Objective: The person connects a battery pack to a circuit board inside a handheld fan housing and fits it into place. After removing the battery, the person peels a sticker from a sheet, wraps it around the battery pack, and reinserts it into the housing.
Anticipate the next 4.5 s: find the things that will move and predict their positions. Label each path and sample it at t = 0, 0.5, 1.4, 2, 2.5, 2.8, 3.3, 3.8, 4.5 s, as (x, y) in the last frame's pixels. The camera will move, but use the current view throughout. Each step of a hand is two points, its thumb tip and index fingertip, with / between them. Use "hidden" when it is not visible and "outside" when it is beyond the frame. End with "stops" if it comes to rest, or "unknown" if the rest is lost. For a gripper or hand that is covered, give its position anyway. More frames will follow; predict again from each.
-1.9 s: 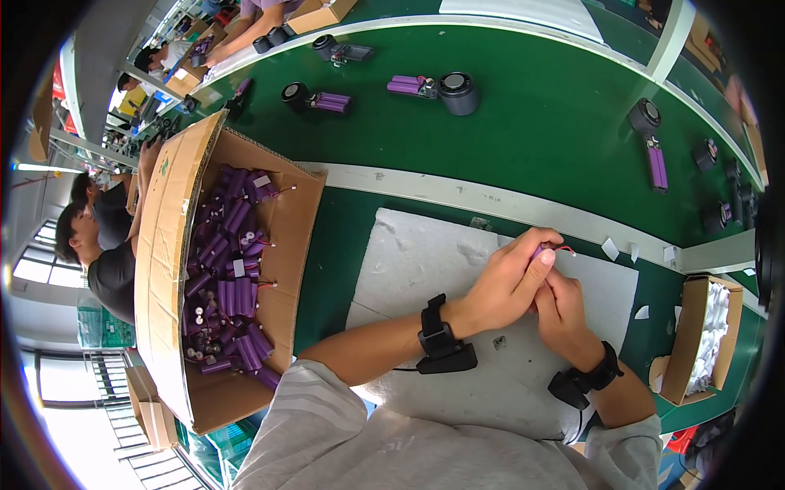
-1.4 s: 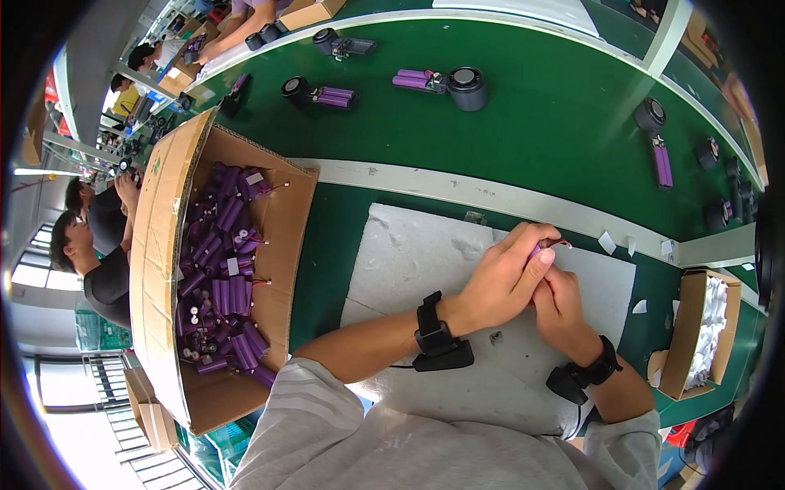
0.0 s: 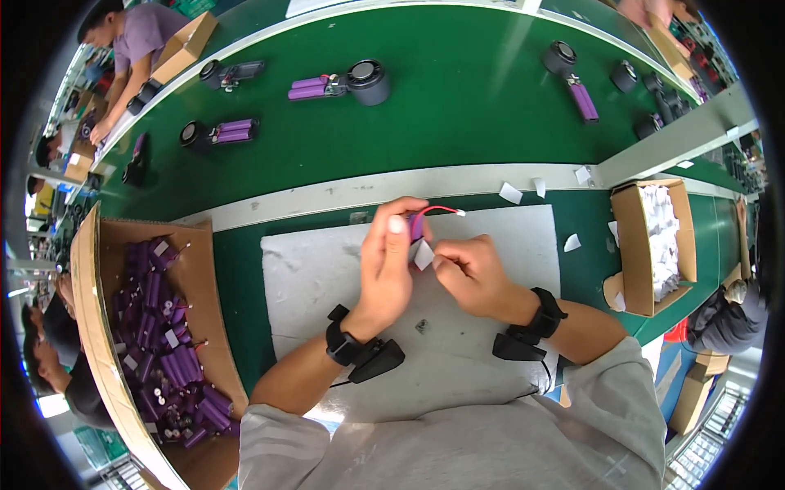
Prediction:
purple battery pack: (417, 235) (392, 231) (494, 257) (485, 258) (503, 254) (517, 247) (502, 272) (495, 306) (492, 304)
black handheld fan housing: (229, 73) (229, 73) (229, 73) (270, 56) (382, 58) (496, 252) (480, 263) (477, 267) (476, 271)
small green circuit board: hidden hidden (253, 67) (253, 67) (253, 67) (253, 67) (439, 282) (461, 297) (457, 280)
white sticker backing paper: (424, 255) (608, 171) hidden hidden hidden hidden hidden hidden hidden
left hand: (402, 219)/(427, 205) (357, 203)/(392, 187) (353, 66)/(341, 54) (303, 70)/(300, 69) (368, 139)/(361, 131) (476, 331)/(477, 324) (449, 295)/(454, 276) (458, 305)/(465, 287) (440, 302)/(460, 294)
right hand: (440, 260)/(444, 270) (624, 188)/(604, 200) (469, 286)/(477, 256) (460, 283)/(472, 266) (473, 280)/(488, 263) (484, 267)/(500, 247) (485, 279)/(496, 257) (480, 305)/(490, 294) (477, 307)/(483, 293)

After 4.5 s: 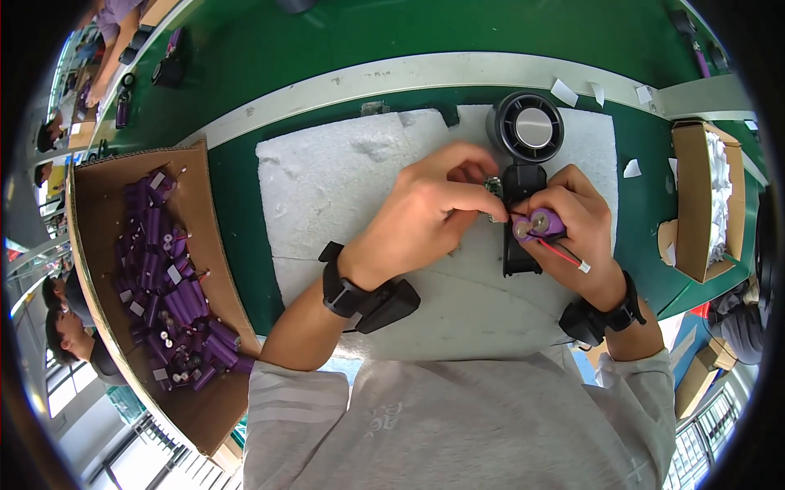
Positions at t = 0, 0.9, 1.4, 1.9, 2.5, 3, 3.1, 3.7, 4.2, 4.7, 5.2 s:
purple battery pack: (538, 225) (577, 194) (565, 239) (553, 291) hidden hidden hidden hidden hidden (539, 257) (539, 255)
small green circuit board: (494, 194) (503, 184) (491, 199) (503, 213) (488, 202) (500, 201) (501, 203) (514, 202) (519, 202) (530, 202) (535, 205)
left hand: (475, 216)/(502, 207) (481, 211)/(511, 202) (492, 220)/(508, 207) (517, 235)/(522, 219) (506, 223)/(510, 213) (493, 235)/(518, 189) (495, 233)/(518, 188) (500, 225)/(509, 188) (495, 217)/(521, 185) (488, 215)/(519, 183) (495, 213)/(507, 196)
right hand: (520, 227)/(529, 210) (548, 193)/(562, 148) (567, 215)/(546, 221) (522, 275)/(524, 294) (533, 219)/(533, 213) (531, 223)/(528, 217) (530, 224)/(527, 214) (528, 227)/(529, 218) (531, 230)/(526, 219) (521, 221)/(531, 188) (519, 219)/(537, 193)

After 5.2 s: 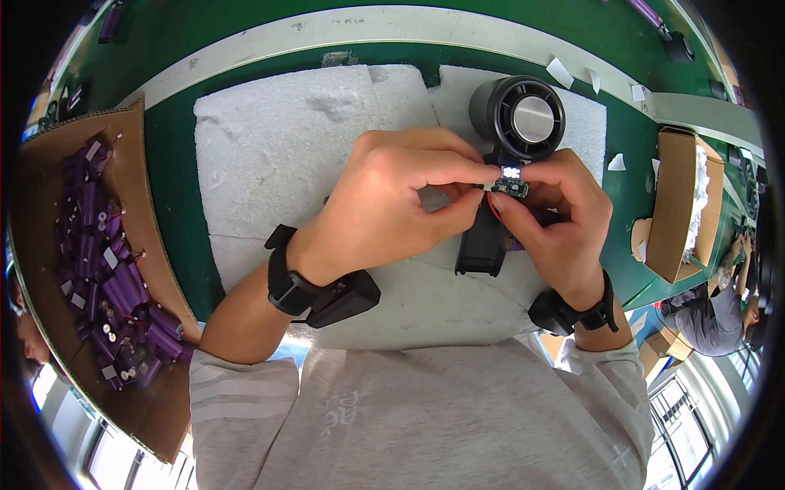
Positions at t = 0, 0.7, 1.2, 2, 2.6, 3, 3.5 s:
purple battery pack: (516, 243) (514, 242) (516, 244) (521, 247) (538, 231) (538, 227) (524, 237)
left hand: (472, 191)/(490, 175) (465, 191)/(495, 178) (463, 193)/(495, 182) (474, 209)/(504, 167) (468, 214)/(503, 170) (465, 211)/(503, 170) (467, 204)/(500, 170)

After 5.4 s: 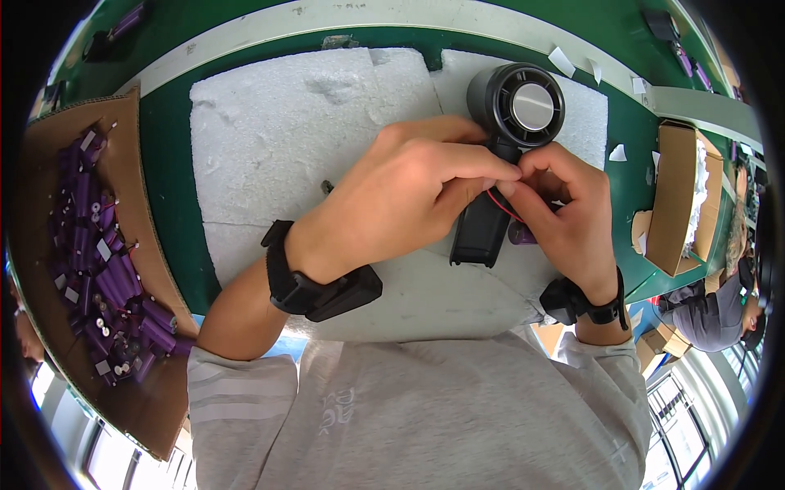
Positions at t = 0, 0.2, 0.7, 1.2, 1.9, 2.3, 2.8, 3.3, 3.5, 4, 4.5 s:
purple battery pack: (522, 232) (531, 216) (530, 207) (531, 227) (517, 228) (486, 205) (477, 200) (476, 194) (475, 193) (471, 193) (468, 194)
black handheld fan housing: (502, 153) (485, 136) (475, 121) stops
small green circuit board: (500, 181) (493, 156) (475, 135) (475, 131) (475, 133) (479, 137) (477, 136) (475, 136) (476, 136) (473, 138) (468, 142)
left hand: (476, 178)/(513, 168) (464, 156)/(499, 140) (442, 151)/(487, 123) (442, 150)/(480, 115) (448, 156)/(483, 118) (446, 152)/(479, 119) (444, 147)/(483, 120) (445, 145)/(484, 118) (448, 142)/(486, 118) (446, 145)/(480, 119) (451, 169)/(484, 124)
right hand: (501, 187)/(521, 175) (512, 205)/(520, 161) (521, 238)/(504, 158) (549, 301)/(500, 158) (529, 287)/(500, 180) (493, 242)/(488, 175) (486, 238)/(476, 181) (483, 233)/(485, 196) (482, 232)/(490, 206) (475, 232)/(497, 219) (467, 237)/(504, 229)

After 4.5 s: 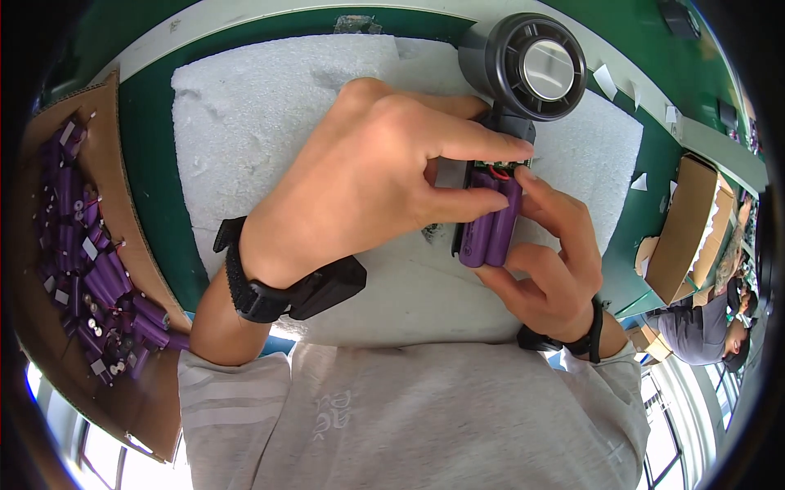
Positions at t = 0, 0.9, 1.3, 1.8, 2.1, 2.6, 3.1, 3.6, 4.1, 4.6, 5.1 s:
purple battery pack: (491, 218) (491, 218) (490, 207) (480, 194) (492, 204) (466, 212) (488, 195) (601, 6) stops
black handheld fan housing: (509, 135) (513, 132) (510, 123) (499, 114) (508, 130) (479, 145) (501, 131) outside stops
small green circuit board: (500, 163) (503, 162) (502, 150) (494, 140) (500, 159) (470, 167) (488, 148) outside stops
purple battery pack: (67, 138) (67, 138) (67, 138) (67, 138) (67, 138) (67, 138) (67, 138) (67, 138) (67, 138) (71, 142) (579, 292)
left hand: (475, 187)/(521, 148) (474, 203)/(519, 148) (471, 206)/(521, 146) (470, 198)/(518, 141) (485, 207)/(538, 158) (481, 225)/(519, 165) (487, 209)/(521, 163) (508, 147)/(535, 84) (127, 75)/(128, 54) (95, 117)/(98, 120) (573, 221)/(560, 225)
right hand: (479, 254)/(520, 254) (478, 249)/(511, 249) (481, 247)/(507, 236) (467, 243)/(497, 198) (487, 224)/(519, 189) (497, 199)/(507, 189) (489, 253)/(501, 198) (610, 66)/(632, 12) (535, 185)/(535, 167) (529, 192)/(531, 183) (522, 253)/(533, 178)

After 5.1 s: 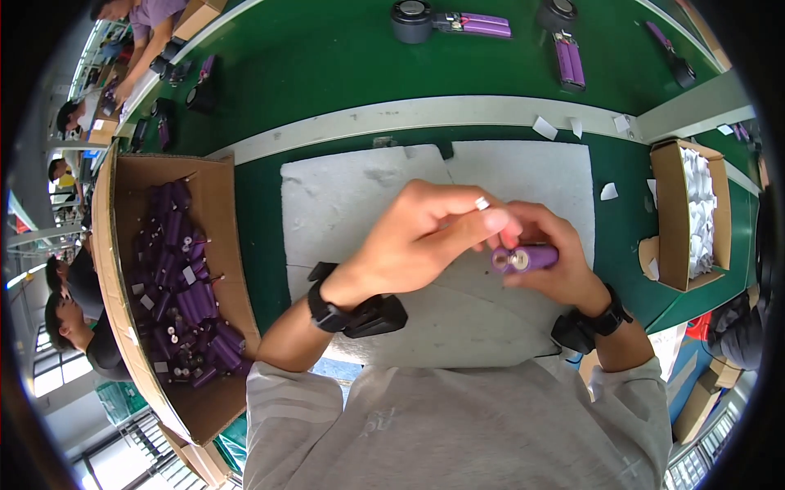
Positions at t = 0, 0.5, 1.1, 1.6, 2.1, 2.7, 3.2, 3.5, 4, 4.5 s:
purple battery pack: (525, 258) (514, 208) (485, 204) (504, 221) stops
left hand: (490, 208)/(500, 222) (516, 216)/(524, 170) (492, 192)/(509, 169) (515, 230)/(531, 206) stops
right hand: (505, 264)/(498, 211) (511, 242)/(523, 175) (519, 239)/(522, 216) (512, 248)/(511, 260) (510, 255)/(506, 262) (513, 252)/(504, 260) unknown

